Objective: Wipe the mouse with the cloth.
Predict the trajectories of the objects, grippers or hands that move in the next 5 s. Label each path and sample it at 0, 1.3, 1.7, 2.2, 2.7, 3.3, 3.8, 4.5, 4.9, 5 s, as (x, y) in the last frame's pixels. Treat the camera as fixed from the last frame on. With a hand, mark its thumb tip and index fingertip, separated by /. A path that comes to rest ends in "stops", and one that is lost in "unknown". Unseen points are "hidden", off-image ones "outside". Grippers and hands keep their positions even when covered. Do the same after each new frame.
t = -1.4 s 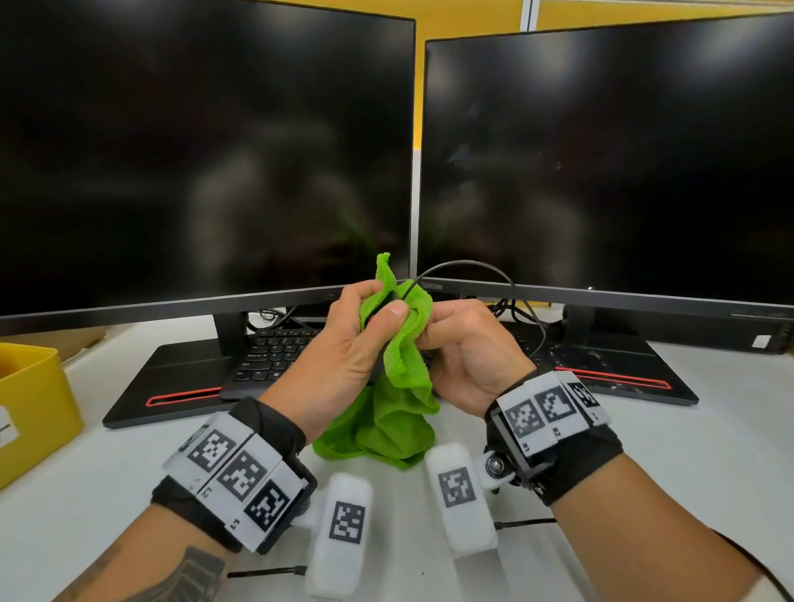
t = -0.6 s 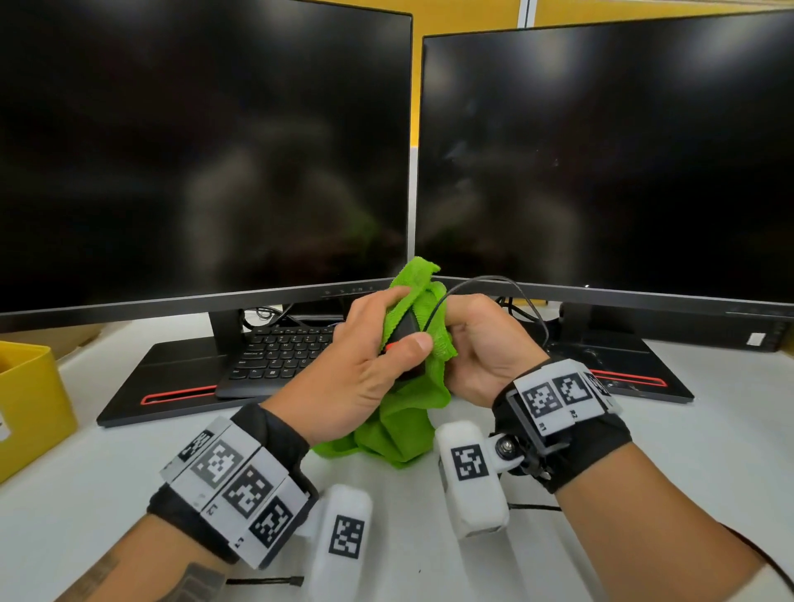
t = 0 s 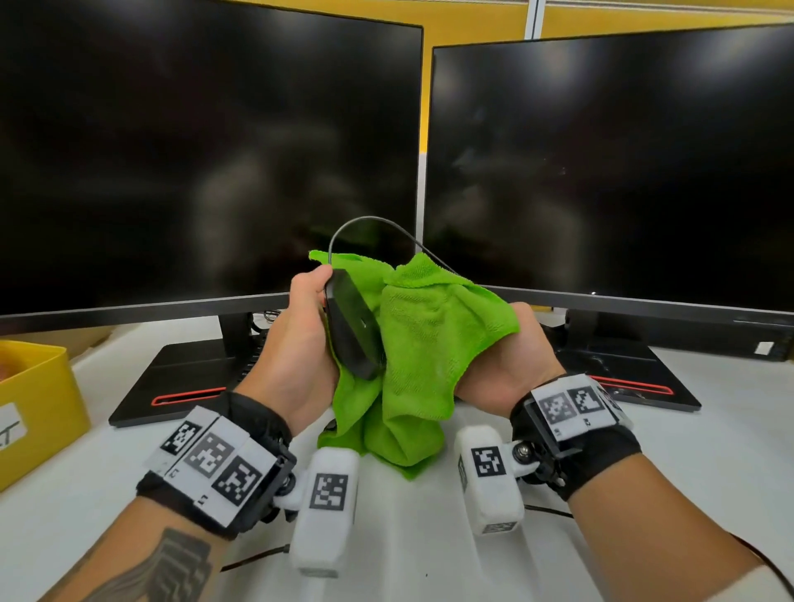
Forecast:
black wired mouse: (355, 324) (369, 364) (367, 402) (369, 384) (378, 381) (383, 397) (375, 340) (386, 332) (412, 315) (414, 314)
green cloth: (409, 355) (414, 406) (413, 415) (416, 431) (416, 435) (417, 434) (405, 405) (406, 404) (400, 391) (400, 388)
left hand: (328, 270)/(377, 279) (374, 290)/(410, 323) (370, 281)/(421, 341) (376, 280)/(406, 344) (369, 277)/(392, 341) (385, 299)/(419, 353) (358, 279)/(398, 320) (356, 298)/(394, 323) (339, 328)/(365, 298) (352, 331)/(363, 289)
right hand: (460, 302)/(409, 285) (403, 309)/(399, 309) (389, 319)/(399, 327) (396, 329)/(402, 325) (397, 315)/(403, 327) (384, 323)/(412, 335) (410, 338)/(405, 300) (394, 327)/(409, 301) (429, 308)/(450, 296) (428, 306)/(453, 296)

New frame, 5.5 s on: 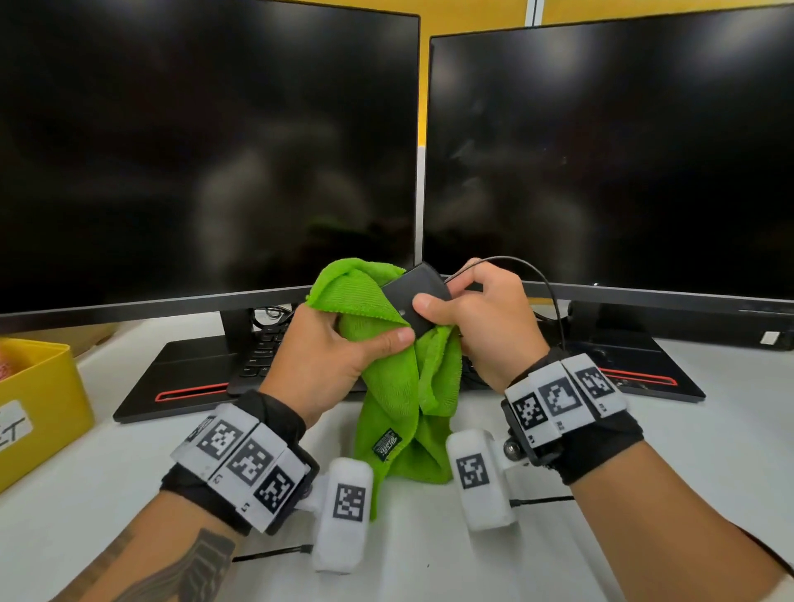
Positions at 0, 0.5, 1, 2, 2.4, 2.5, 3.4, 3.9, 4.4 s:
black wired mouse: (412, 298) (403, 296) (412, 292) (412, 292) (400, 299) (398, 302) (405, 335) (377, 315) (375, 322)
green cloth: (395, 372) (389, 367) (392, 366) (397, 378) (387, 384) (387, 385) (380, 396) (371, 378) (365, 379)
left hand: (407, 334)/(392, 287) (353, 264)/(363, 294) (395, 314)/(399, 277) (415, 333)/(414, 285) (368, 279)/(383, 317) (354, 273)/(346, 341) (339, 264)/(398, 294) (365, 260)/(394, 286) (348, 262)/(367, 289)
right hand: (415, 302)/(448, 293) (407, 295)/(439, 288) (421, 285)/(444, 284) (421, 285)/(450, 288) (416, 289)/(437, 295) (416, 289)/(435, 299) (418, 306)/(418, 289) (385, 348)/(382, 314) (383, 345)/(393, 332)

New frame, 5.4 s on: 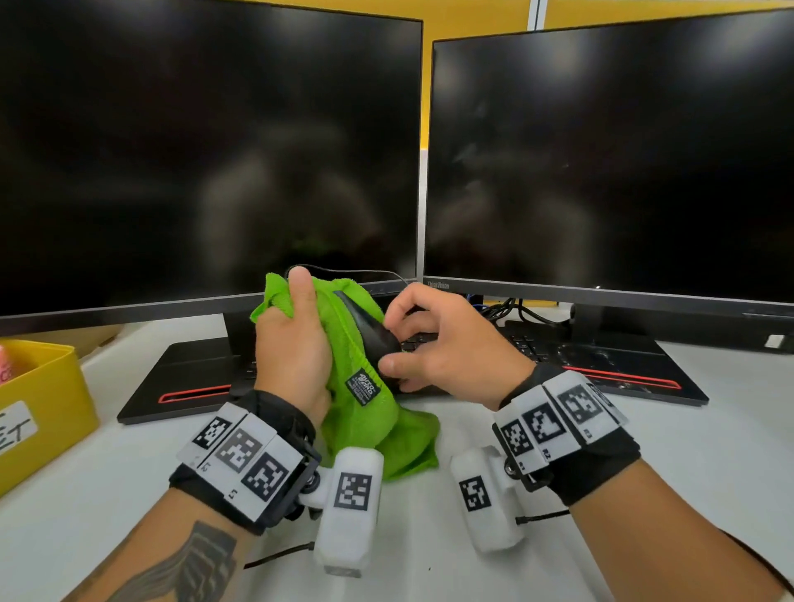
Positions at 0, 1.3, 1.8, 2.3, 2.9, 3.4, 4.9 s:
black wired mouse: (373, 338) (371, 279) (370, 286) (385, 295) (387, 297) (384, 292) (393, 304)
green cloth: (356, 385) (373, 383) (379, 379) (395, 391) (384, 390) (372, 387) (351, 378)
left hand: (289, 262)/(320, 306) (407, 316)/(392, 305) (397, 329)/(388, 300) (404, 331)/(404, 301) (381, 276)/(381, 319) (362, 255)/(369, 320) (285, 255)/(322, 310)
right hand: (380, 367)/(391, 331) (388, 346)/(402, 327) (417, 327)/(417, 326) (420, 297)/(410, 287) (398, 332)/(401, 314) (388, 346)/(391, 313) (427, 302)/(418, 257)

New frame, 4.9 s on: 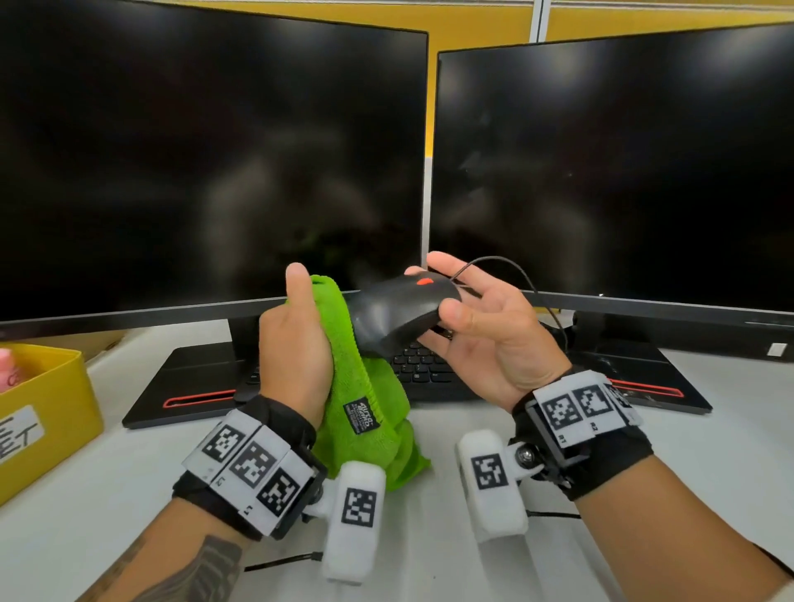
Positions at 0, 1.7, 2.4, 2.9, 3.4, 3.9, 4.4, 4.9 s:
black wired mouse: (399, 312) (448, 363) hidden hidden (384, 337) (423, 311) (450, 300) (456, 308)
green cloth: (357, 385) (420, 344) (451, 339) (427, 351) (335, 325) (327, 341) (358, 355) (342, 346)
left hand: (292, 262)/(329, 317) (412, 300)/(419, 245) (454, 353)/(508, 320) (438, 295)/(426, 243) (294, 220)/(304, 262) (249, 230)/(280, 262) (348, 243)/(355, 251) (324, 263)/(320, 231)
right hand: (434, 310)/(424, 265) (433, 280)/(400, 278) (479, 257)/(425, 263) (426, 277)/(380, 272) (377, 301)/(335, 291) (441, 281)/(383, 281) (471, 284)/(416, 270) (479, 284)/(427, 269)

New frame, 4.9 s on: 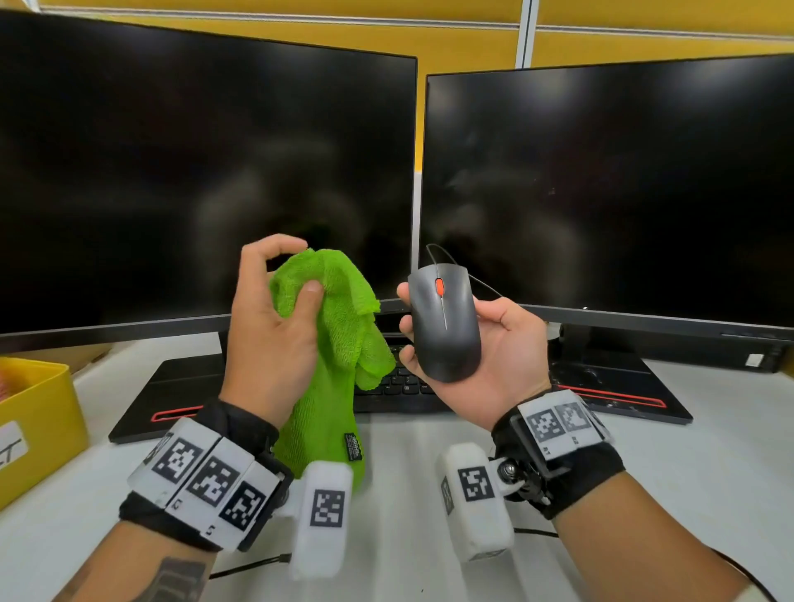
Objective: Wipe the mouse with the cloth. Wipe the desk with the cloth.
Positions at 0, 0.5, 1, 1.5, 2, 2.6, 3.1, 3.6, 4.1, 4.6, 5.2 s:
black wired mouse: (444, 321) (435, 329) (398, 328) (361, 304) (395, 315) (392, 325) (394, 329) (396, 333) (395, 337) stops
green cloth: (333, 360) (352, 375) (373, 446) (371, 432) (414, 427) (587, 374) (597, 413) (587, 405) (579, 391) (602, 391) (596, 393)
left hand: (315, 278)/(311, 248) (356, 299)/(362, 275) (453, 387)/(434, 342) (408, 355)/(381, 342) (428, 378)/(414, 331) (426, 381)/(397, 350) (430, 385)/(402, 359) (431, 391)/(403, 362) (433, 399)/(402, 362) (426, 399)/(401, 359) (424, 401)/(400, 364)
right hand: (467, 299)/(416, 283) (454, 288)/(420, 287) (411, 305)/(399, 287) (414, 329)/(403, 310) (431, 364)/(412, 336) (602, 327)/(576, 324) (591, 404)/(567, 368) (596, 391)/(590, 397) (563, 370)/(561, 368) (589, 378)/(594, 373) (593, 374)/(562, 377)

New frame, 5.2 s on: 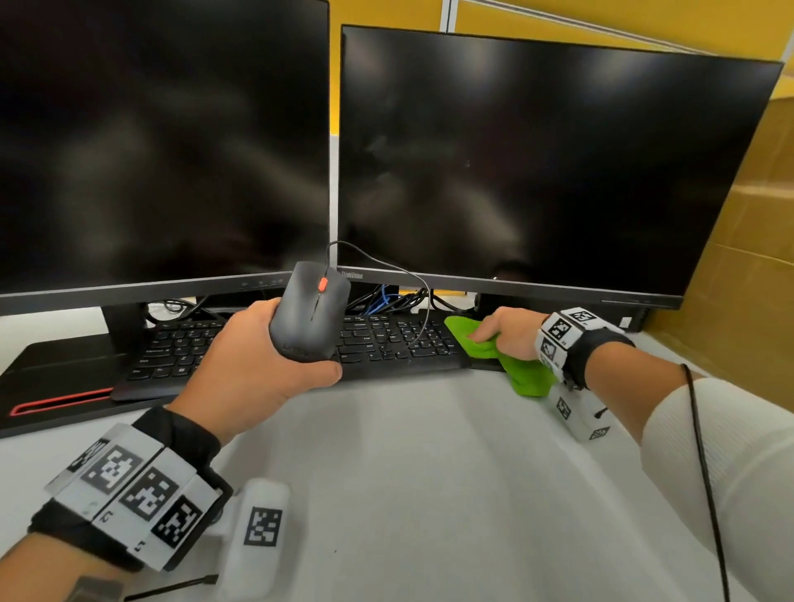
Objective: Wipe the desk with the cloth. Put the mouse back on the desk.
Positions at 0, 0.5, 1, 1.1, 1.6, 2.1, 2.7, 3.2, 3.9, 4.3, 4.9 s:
black wired mouse: (310, 310) (313, 311) (313, 309) (314, 312) (312, 310) (309, 301) (292, 287) (282, 279) (403, 299) (445, 333) (365, 314)
green cloth: (502, 355) (511, 357) (566, 371) (557, 371) (573, 377) (445, 317) (316, 407) (303, 416) (314, 362) (318, 360) (340, 371)
left hand: (340, 371)/(315, 335) (344, 374)/(320, 335) (350, 372)/(319, 334) (346, 373)/(320, 335) (341, 372)/(318, 338) (343, 360)/(319, 326) (331, 354)/(314, 304) (331, 340)/(293, 317) (318, 355)/(298, 322) (327, 353)/(308, 324) (363, 371)/(338, 305)
right hand: (501, 338)/(475, 342) (495, 334)/(477, 328) (535, 345)/(551, 341) (525, 340)/(541, 334) (540, 349)/(552, 337) (462, 303)/(450, 295) (331, 330)/(293, 311) (233, 293)/(314, 261) (369, 280)/(433, 266) (406, 322)/(461, 305) (311, 296)/(378, 291)

